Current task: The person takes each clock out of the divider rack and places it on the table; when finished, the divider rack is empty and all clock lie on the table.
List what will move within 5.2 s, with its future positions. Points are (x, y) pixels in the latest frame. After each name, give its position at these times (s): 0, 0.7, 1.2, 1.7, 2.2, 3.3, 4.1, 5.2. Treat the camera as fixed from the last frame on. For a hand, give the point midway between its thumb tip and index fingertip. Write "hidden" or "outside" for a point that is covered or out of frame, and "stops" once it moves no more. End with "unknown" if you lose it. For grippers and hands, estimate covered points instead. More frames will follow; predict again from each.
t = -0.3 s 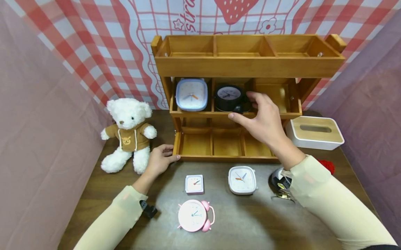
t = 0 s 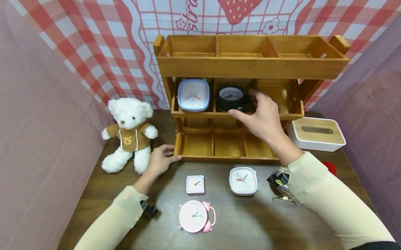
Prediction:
black round twin-bell alarm clock: (232, 99) (231, 99) (232, 99) (232, 100) (232, 101) (233, 106) (233, 106) (248, 131)
right hand: (239, 102) (237, 103) (236, 100) (236, 107) (236, 108) (236, 112) (236, 109) (251, 134)

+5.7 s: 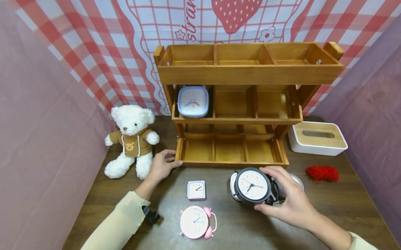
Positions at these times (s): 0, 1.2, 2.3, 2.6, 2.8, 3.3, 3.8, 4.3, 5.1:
black round twin-bell alarm clock: (253, 187) (242, 223) stops
right hand: (256, 188) (244, 223) (249, 221) (249, 199) (241, 181) (214, 144) (203, 125) (201, 115) (196, 108)

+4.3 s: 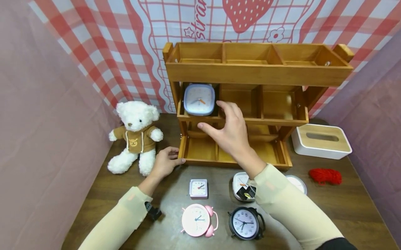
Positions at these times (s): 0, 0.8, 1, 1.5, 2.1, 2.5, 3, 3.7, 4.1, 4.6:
light blue square alarm clock: (199, 99) (197, 99) (197, 99) (197, 99) (203, 97) (206, 99) (216, 110) (269, 159) (292, 192) (300, 222)
right hand: (208, 114) (202, 106) (200, 104) (197, 101) (205, 98) (208, 100) (224, 112) (279, 162) (304, 193) (313, 221)

